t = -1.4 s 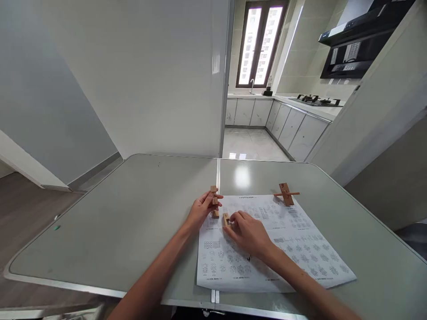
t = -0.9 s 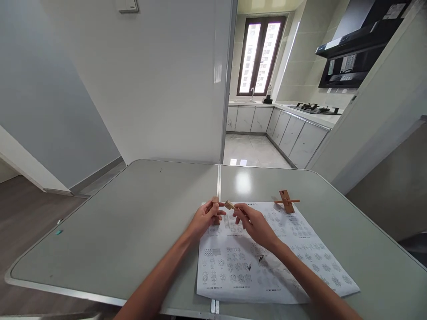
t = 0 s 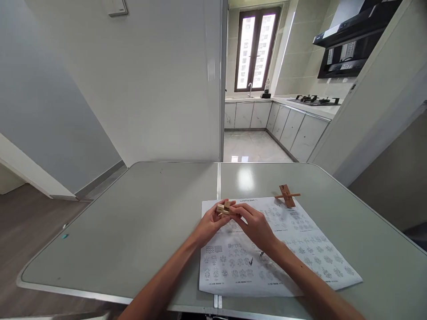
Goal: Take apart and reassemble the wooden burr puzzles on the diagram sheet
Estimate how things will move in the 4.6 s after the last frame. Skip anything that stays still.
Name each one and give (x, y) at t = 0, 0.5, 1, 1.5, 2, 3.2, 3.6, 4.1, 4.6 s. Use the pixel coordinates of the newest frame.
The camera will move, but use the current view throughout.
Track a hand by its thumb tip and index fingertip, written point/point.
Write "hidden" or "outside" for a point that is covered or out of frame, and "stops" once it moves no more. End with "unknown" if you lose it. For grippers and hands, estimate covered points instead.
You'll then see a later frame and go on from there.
light wooden burr puzzle: (225, 208) (226, 209) (230, 207) (227, 213) (228, 213) (227, 216) (227, 215) (221, 206) (209, 198)
left hand: (232, 216)/(233, 201) (233, 218)/(237, 205) (232, 219)/(235, 208) (233, 231)/(232, 203) (234, 229)/(231, 205) (234, 231)/(230, 208) (234, 230)/(231, 208) (226, 215)/(221, 199) (216, 203)/(209, 193)
right hand: (233, 214)/(229, 213) (235, 211)/(235, 212) (237, 209)/(232, 199) (234, 214)/(228, 205) (235, 213)/(230, 205) (236, 215)/(226, 207) (236, 215)/(227, 207) (236, 213)/(233, 201) (218, 225)/(215, 205)

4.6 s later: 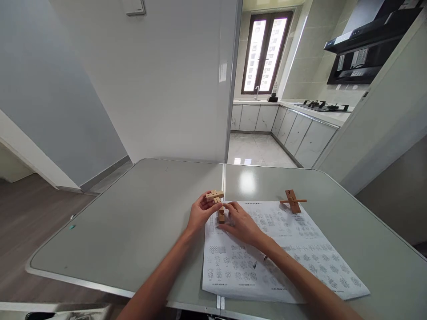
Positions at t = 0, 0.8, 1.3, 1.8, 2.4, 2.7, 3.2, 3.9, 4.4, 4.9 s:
light wooden burr puzzle: (214, 197) (224, 205) (220, 201) (224, 204) (231, 213) (233, 215) (232, 215) (240, 208) (274, 198) (274, 199)
light notched wooden stick: (221, 215) (233, 209) (243, 203) (243, 209) (241, 214) hidden hidden hidden hidden hidden
left hand: (222, 203)/(215, 192) (232, 217)/(224, 197) (228, 211)/(220, 194) (232, 216)/(224, 196) (237, 227)/(233, 205) (237, 227)/(235, 208) (239, 231)/(235, 205) (236, 223)/(231, 199) (224, 206)/(221, 200) (220, 210)/(218, 201)
right hand: (221, 225)/(220, 205) (248, 205)/(245, 214) (245, 207)/(239, 211) (242, 213)/(243, 211) (240, 218)/(240, 215) (238, 221)/(237, 219) (243, 215)/(239, 214) (248, 207)/(248, 221) (268, 194)/(266, 202) (239, 214)/(241, 223)

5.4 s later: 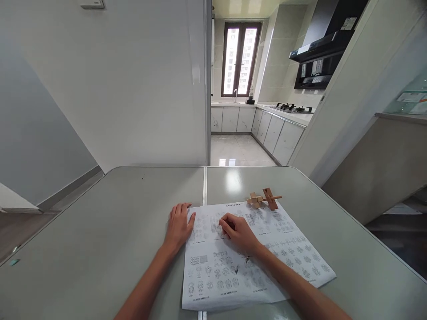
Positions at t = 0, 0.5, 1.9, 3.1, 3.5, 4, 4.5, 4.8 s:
left hand: (193, 213)/(193, 206) (190, 208)/(190, 204) (192, 202)/(180, 211) (194, 202)/(183, 210) stops
right hand: (220, 221)/(223, 229) (220, 222)/(222, 230) (217, 233)/(218, 238) (229, 211)/(230, 219) (238, 205)/(237, 213) (262, 197)/(257, 205) (270, 195)/(266, 203) (270, 196)/(268, 203)

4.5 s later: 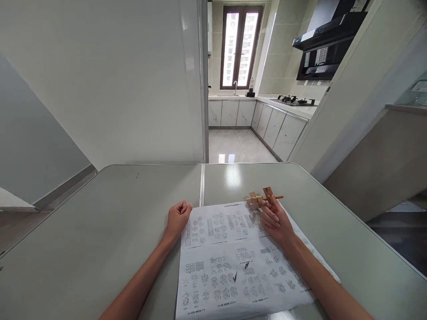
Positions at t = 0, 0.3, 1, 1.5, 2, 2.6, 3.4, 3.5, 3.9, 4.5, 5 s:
brown slotted wooden plank: (270, 196) (270, 197) (274, 194) (241, 211) (215, 216) (217, 219) (218, 223) stops
brown slotted wooden plank: hidden hidden hidden (248, 215) (223, 221) (210, 214) (210, 221) stops
left hand: (192, 205)/(180, 214) (192, 205)/(180, 213) (192, 206)/(179, 214) (205, 213)/(197, 218) (221, 223)/(216, 207) (223, 233)/(214, 207) (224, 244)/(214, 206) (224, 245)/(215, 207) (225, 243)/(215, 210) stops
right hand: (270, 196)/(266, 204) (270, 196)/(268, 204) (269, 196)/(267, 207) (235, 222)/(239, 233) (214, 230)/(222, 241) (225, 218)/(228, 230) (224, 220)/(232, 232) (224, 220)/(232, 232) (224, 220)/(231, 232) (224, 221)/(220, 230) (225, 219)/(227, 234)

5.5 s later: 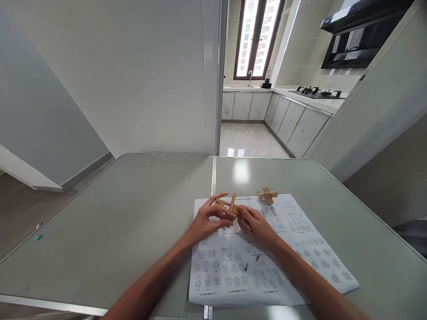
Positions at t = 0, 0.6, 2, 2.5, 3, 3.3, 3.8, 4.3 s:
brown slotted wooden plank: (232, 204) (241, 199) (231, 216) (239, 220) (237, 219) (242, 215) (231, 217) (214, 214)
brown slotted wooden plank: (228, 215) (210, 195) (203, 202) stops
brown slotted wooden plank: (223, 204) (234, 194) (223, 208) (228, 213) (228, 213) (229, 210) (205, 198) (197, 197)
left hand: (234, 224)/(231, 218) (214, 197)/(212, 195) (223, 207)/(223, 212) (224, 208)/(224, 213) (223, 206)/(223, 212) (221, 203)/(219, 210) (200, 194)/(198, 199) (192, 195)/(192, 199)
right hand: (240, 206)/(239, 220) (249, 198)/(248, 211) (236, 214)/(227, 209) (236, 216)/(235, 215) (239, 214)/(234, 210) (244, 209)/(238, 207) (228, 211)/(227, 205) (213, 204)/(216, 204)

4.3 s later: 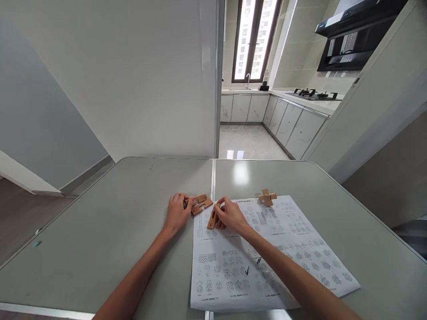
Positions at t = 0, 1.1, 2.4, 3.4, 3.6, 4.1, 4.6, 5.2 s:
light wooden burr puzzle: (267, 197) (267, 197) (263, 197) (223, 224) (225, 229) (228, 215) (229, 219) (230, 220)
brown slotted wooden plank: (214, 217) (207, 216) (207, 213) (206, 208) stops
brown slotted wooden plank: (197, 200) (203, 208) stops
left hand: (192, 198)/(192, 202) (211, 225)/(207, 198) (206, 220)/(205, 199) (226, 238)/(226, 212) (227, 243)/(228, 218) (232, 225)/(227, 205) (233, 227)/(231, 206) (227, 224)/(229, 209)
right hand: (213, 207)/(216, 207) (209, 211)/(209, 208) (265, 194)/(267, 198) (230, 226)/(232, 226) (232, 234)/(231, 232) (236, 222)/(232, 213) (235, 217)/(233, 222) (238, 220)/(233, 215)

